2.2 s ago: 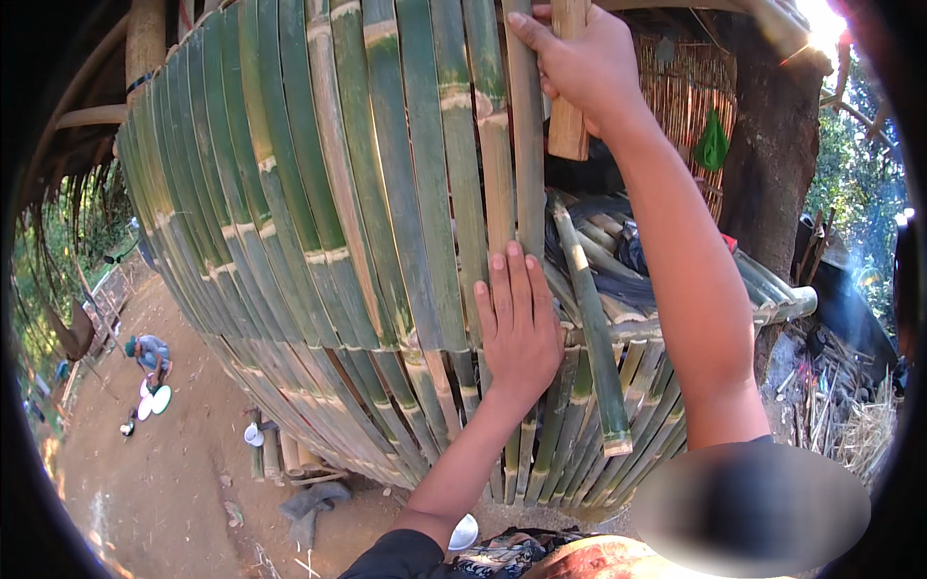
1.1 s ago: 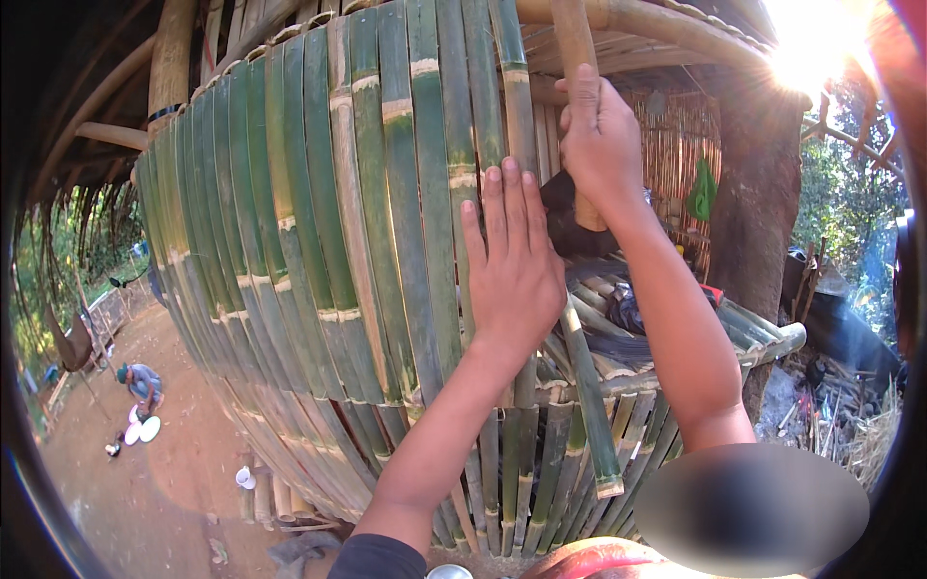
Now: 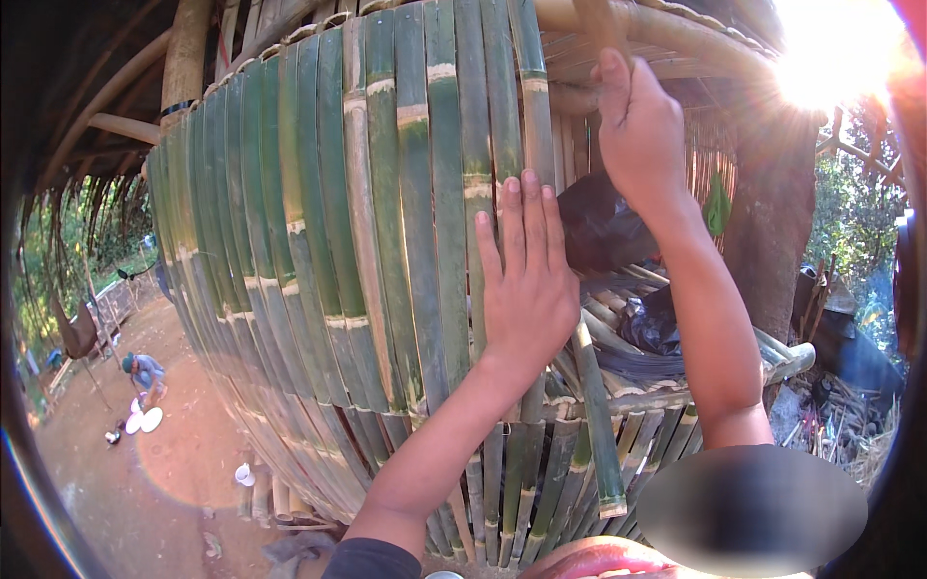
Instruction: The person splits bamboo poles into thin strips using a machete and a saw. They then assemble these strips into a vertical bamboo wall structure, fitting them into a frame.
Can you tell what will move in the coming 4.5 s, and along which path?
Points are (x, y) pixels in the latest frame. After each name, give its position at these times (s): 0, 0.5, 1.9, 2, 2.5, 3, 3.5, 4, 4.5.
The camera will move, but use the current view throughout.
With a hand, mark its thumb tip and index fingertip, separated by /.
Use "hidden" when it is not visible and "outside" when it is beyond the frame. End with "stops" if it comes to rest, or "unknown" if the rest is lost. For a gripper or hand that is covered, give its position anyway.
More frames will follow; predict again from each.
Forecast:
wooden-handled tool: (604, 32) (616, 28) hidden hidden hidden hidden (669, 38) (654, 7) (636, 12)
long green bamboo slat: (540, 160) (540, 160) (527, 174) (504, 173) (511, 165) (510, 154) (534, 161) stops
right hand: (603, 61)/(605, 77) (611, 47)/(625, 70) (627, 84)/(625, 104) (620, 77)/(607, 101) (679, 67)/(652, 68) (648, 72)/(624, 64) (630, 56)/(633, 65) (639, 16)/(629, 25) (614, 30)/(620, 31)

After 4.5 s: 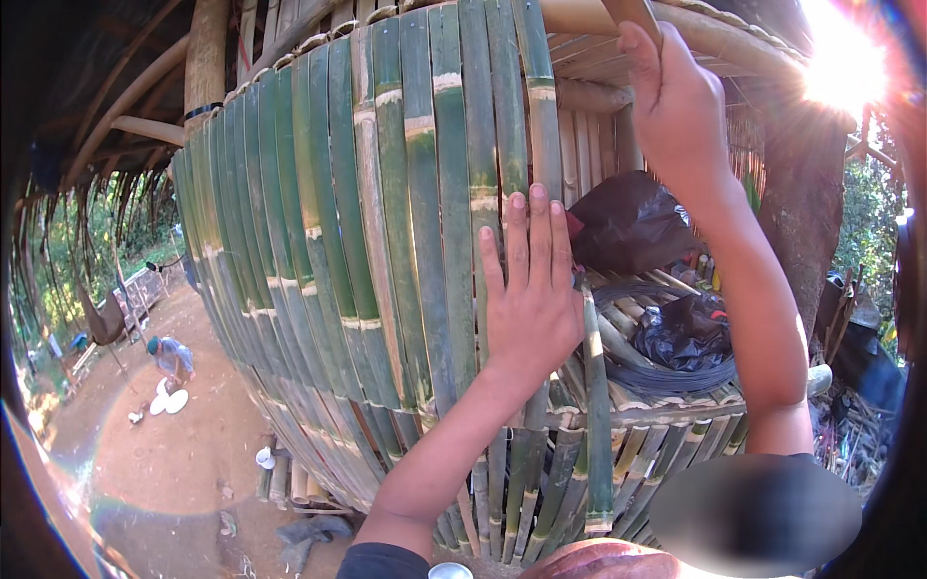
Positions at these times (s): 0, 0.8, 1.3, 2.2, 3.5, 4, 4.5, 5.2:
wooden-handled tool: (634, 20) (591, 51) (672, 46) (667, 319) (724, 344) stops
long green bamboo slat: (545, 170) (545, 169) (547, 175) (546, 204) (546, 214) (542, 225) (544, 214) (539, 312)
right hand: (621, 36)/(630, 36) (608, 64)/(620, 60) (665, 71)/(679, 90) (658, 327)/(678, 315) (534, 188)/(527, 193) (521, 202)/(526, 195) (527, 200)/(523, 206) (515, 263)/(517, 256)

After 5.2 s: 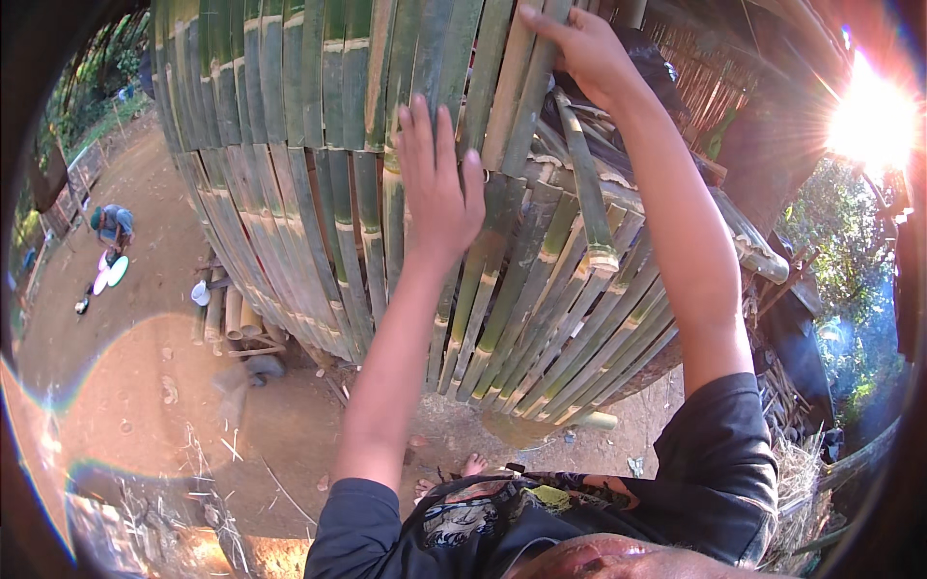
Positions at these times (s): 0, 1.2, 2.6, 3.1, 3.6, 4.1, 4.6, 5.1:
long green bamboo slat: (545, 43) (554, 37) (540, 55) (542, 75) (534, 114) stops
right hand: (524, 11)/(521, 15) (516, 108)/(517, 105) (512, 133)/(512, 123) (516, 126)/(512, 120) (588, 162)/(571, 144) (609, 186)/(618, 174) (534, 221)/(551, 184) (517, 201)/(530, 172)

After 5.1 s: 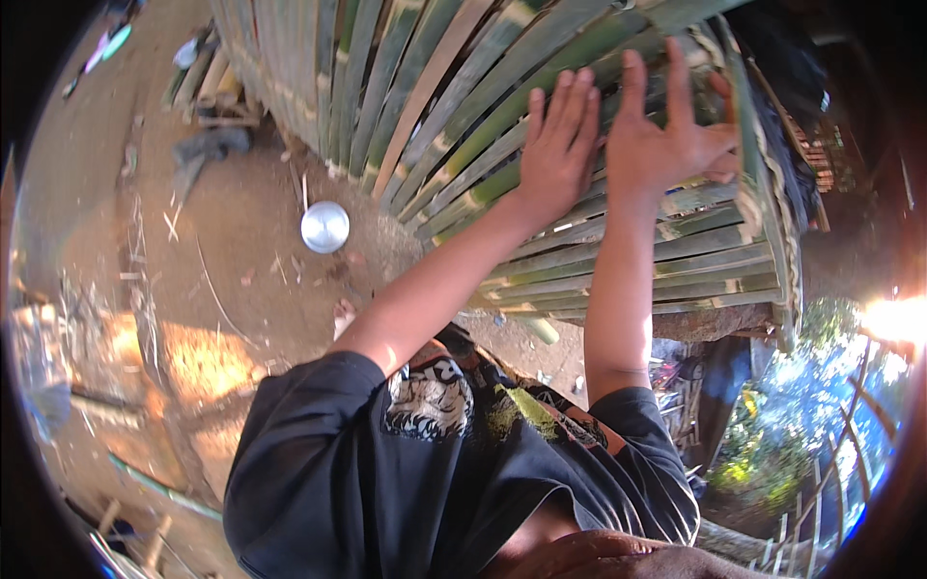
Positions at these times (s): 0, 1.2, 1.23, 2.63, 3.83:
short green bamboo strip: (692, 9) (692, 9) (692, 9) (742, 109) (474, 131)
left hand: (591, 138)/(592, 89) (592, 141)/(590, 96) (592, 140)/(590, 96) (550, 187)/(547, 142) (450, 327)/(446, 315)
right hand: (626, 62)/(667, 44) (621, 61)/(665, 49) (623, 62)/(666, 49) (744, 139)/(701, 109) (435, 282)/(429, 274)

